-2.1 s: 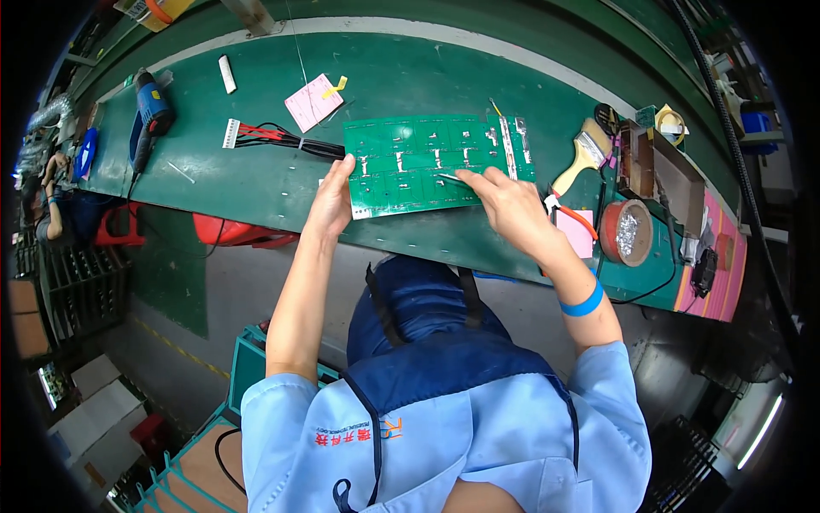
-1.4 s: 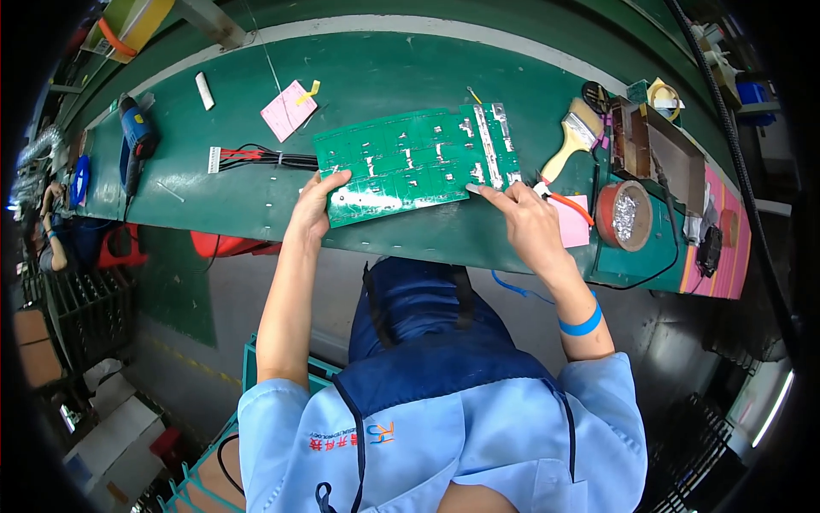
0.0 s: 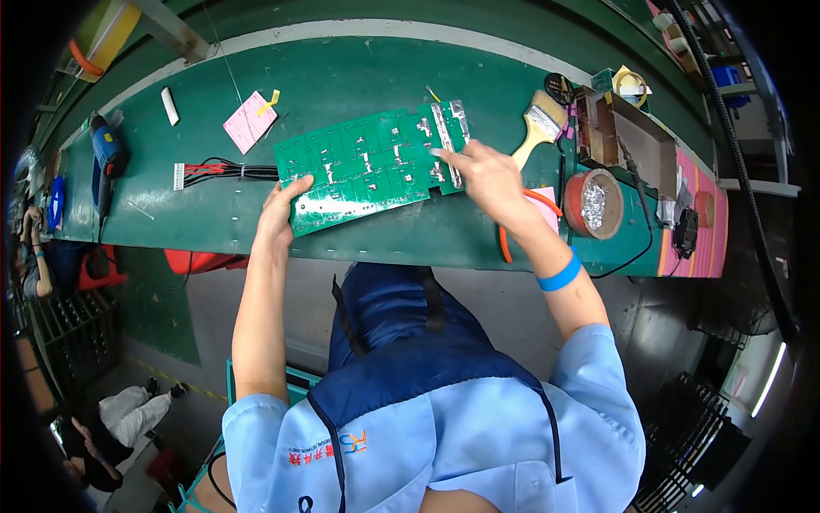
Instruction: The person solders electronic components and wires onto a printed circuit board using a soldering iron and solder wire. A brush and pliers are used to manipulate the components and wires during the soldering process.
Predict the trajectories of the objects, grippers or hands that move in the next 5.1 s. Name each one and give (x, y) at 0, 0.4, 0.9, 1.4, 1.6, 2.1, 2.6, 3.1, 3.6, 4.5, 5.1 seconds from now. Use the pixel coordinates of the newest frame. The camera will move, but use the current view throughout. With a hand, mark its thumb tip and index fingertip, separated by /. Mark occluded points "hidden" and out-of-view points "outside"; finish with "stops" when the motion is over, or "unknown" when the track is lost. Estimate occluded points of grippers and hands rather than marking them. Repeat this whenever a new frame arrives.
metal tweezers: (437, 151) (435, 157) (444, 166) (441, 171) (442, 171) (450, 170) (453, 177) (452, 169) (469, 188) (459, 185) (476, 169)
left hand: (310, 178)/(307, 171) (311, 179)/(308, 171) (309, 179)/(307, 173) (309, 178)/(307, 171) (310, 178)/(308, 169) (310, 178)/(308, 171) (307, 176)/(305, 170) (309, 174)/(308, 169) (310, 175)/(309, 168) (319, 177)/(324, 171) (317, 178)/(319, 171)
right hand: (464, 167)/(442, 152) (468, 162)/(444, 155) (467, 171)/(447, 164) (463, 182)/(445, 166) (466, 186)/(448, 169) (474, 182)/(452, 167) (472, 191)/(454, 170) (473, 185)/(454, 164) (487, 209)/(472, 184) (457, 203)/(460, 177) (476, 171)/(479, 165)

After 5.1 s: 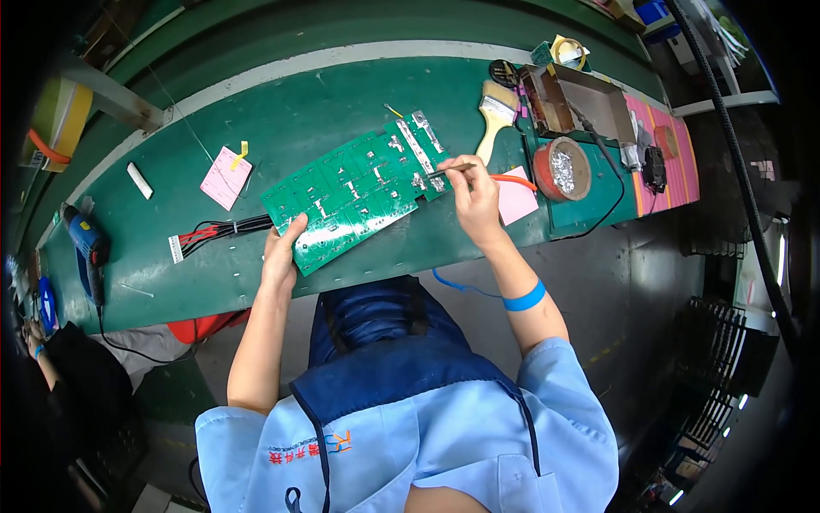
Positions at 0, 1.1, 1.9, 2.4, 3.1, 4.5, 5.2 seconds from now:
metal tweezers: (451, 169) (447, 205) (423, 175) (424, 167) (428, 167) (445, 158) (447, 141)
right hand: (451, 171)/(452, 165) (446, 213)/(438, 199) (419, 170)/(415, 161) (423, 166)/(417, 160) (427, 162)/(417, 154) (434, 152)/(428, 146) (435, 136)/(430, 131)

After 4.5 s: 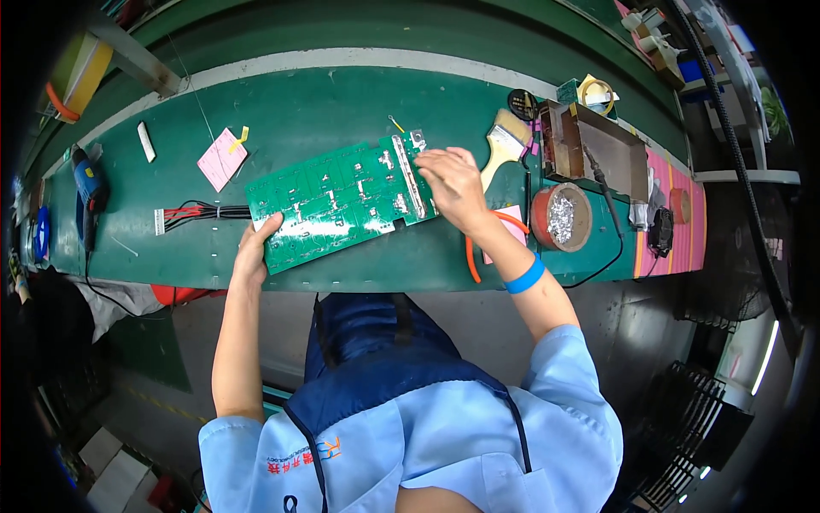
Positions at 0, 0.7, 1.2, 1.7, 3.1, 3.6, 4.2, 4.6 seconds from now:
metal tweezers: (438, 182) (447, 164) (435, 180) (439, 182) (466, 215) (502, 231) stops
left hand: (278, 215)/(280, 209) (276, 218)/(278, 213) (276, 217)/(277, 212) (275, 217)/(275, 211) (275, 214)/(277, 210) (269, 214)/(273, 210) (272, 235)/(268, 217) (271, 238)/(266, 219)
right hand: (426, 174)/(421, 168) (430, 159)/(427, 153) (416, 169)/(412, 162) (420, 174)/(416, 165) (438, 209)/(438, 200) (495, 247)/(502, 238) (494, 244)/(504, 227) (593, 226)/(588, 215)

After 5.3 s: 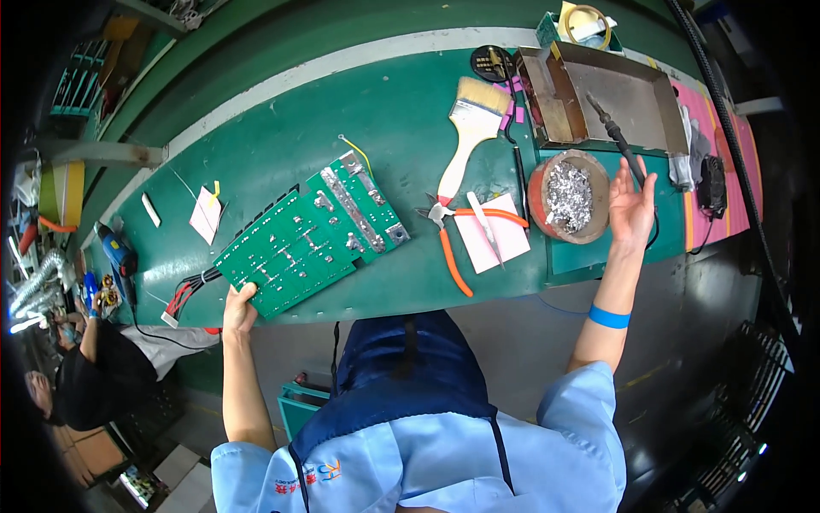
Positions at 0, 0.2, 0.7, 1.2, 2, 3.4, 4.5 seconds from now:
green circuit board with wire harness: (311, 237) (310, 235) (311, 233) (315, 237) (295, 246) stops
soldering iron: (618, 136) (640, 143) (586, 178) (482, 182) (448, 190) (396, 212) (396, 222)
solder wire: (187, 187) (187, 187) (187, 187) (187, 187) (194, 172) (228, 147) (241, 129)
left hand: (252, 285)/(253, 260) (249, 285)/(249, 261) (254, 279)/(261, 266) (263, 294)/(265, 288) (237, 201)/(233, 201) (331, 181)/(320, 183) (293, 179)/(303, 178)
right hand: (655, 175)/(637, 156) (667, 194)/(656, 172) (591, 178)/(591, 164) (469, 183)/(460, 163) (435, 190)/(429, 172) (384, 211)/(383, 194) (386, 224)/(384, 205)

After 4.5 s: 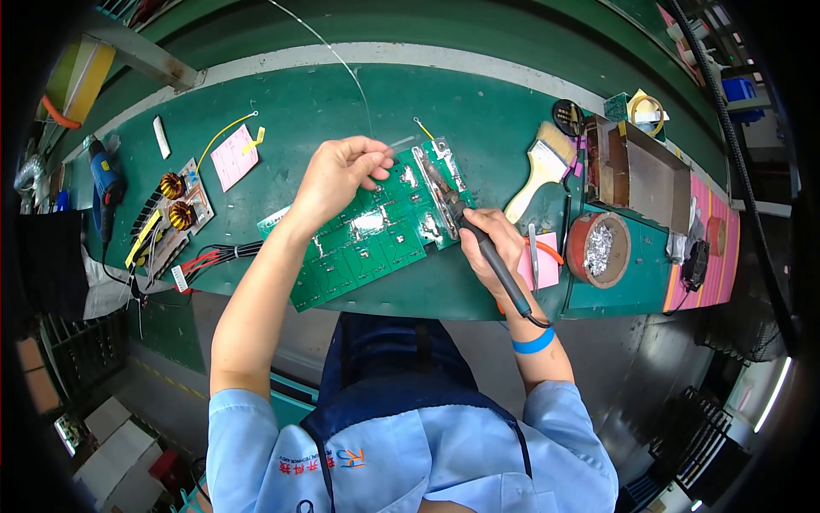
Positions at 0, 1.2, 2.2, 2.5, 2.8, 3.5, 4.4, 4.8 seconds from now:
soldering iron: (474, 232) (481, 224) (483, 227) (486, 224) (481, 225) (507, 183) (507, 169) (505, 175)
solder wire: (355, 82) (265, 148) (273, 145) (276, 144) (278, 144) (279, 141) stops
left hand: (383, 157)/(391, 160) (394, 180)/(395, 173) (402, 175)/(403, 169) (403, 170)/(402, 164) (405, 170)/(401, 164) (402, 167)/(400, 163) (407, 160)/(402, 156) (408, 161)/(402, 156)
right hand: (460, 231)/(469, 213) (470, 226)/(477, 205) (471, 227)/(476, 208) (475, 222)/(478, 204) (468, 227)/(474, 208) (491, 179)/(486, 169) (490, 167)/(484, 158) (487, 171)/(482, 164)

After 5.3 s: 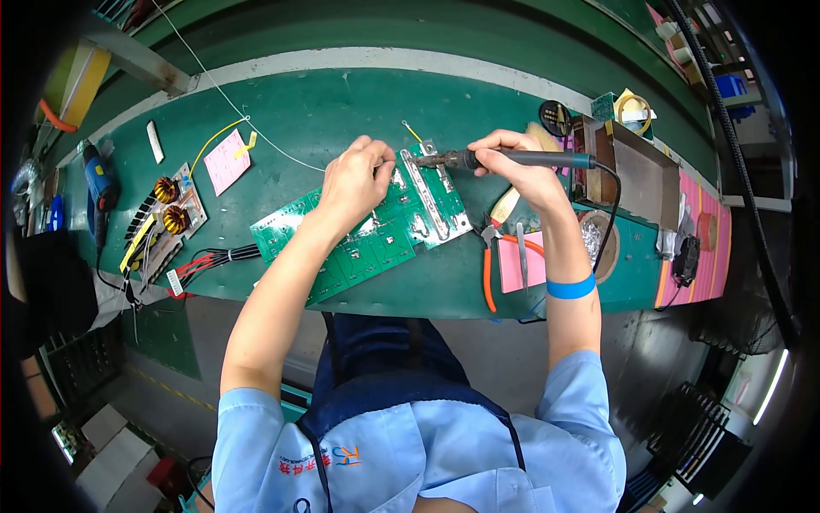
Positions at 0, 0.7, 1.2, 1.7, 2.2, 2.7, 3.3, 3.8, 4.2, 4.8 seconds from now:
soldering iron: (497, 159) (488, 190) (492, 181) (493, 188) (481, 215) (480, 219) (475, 220) (491, 188) (484, 195) (489, 213)
solder wire: (266, 139) (267, 132) (265, 138) (264, 134) (268, 132) (265, 137) (262, 130) (248, 146) (249, 144) (255, 135)
left hand: (390, 165)/(387, 161) (391, 162)/(390, 159) (389, 164)/(388, 161) (389, 166)/(387, 162) (391, 169)/(390, 166) (390, 173)/(387, 171) (385, 167)/(382, 164) (370, 165)/(369, 164) (372, 170)/(369, 166) (376, 171)/(374, 168)
right hand: (478, 152)/(469, 152) (471, 185)/(467, 175) (474, 176)/(468, 168) (482, 182)/(477, 173) (468, 211)/(468, 198) (468, 218)/(470, 203) (462, 222)/(461, 205) (475, 182)/(471, 171) (465, 189)/(462, 177) (475, 210)/(471, 196)

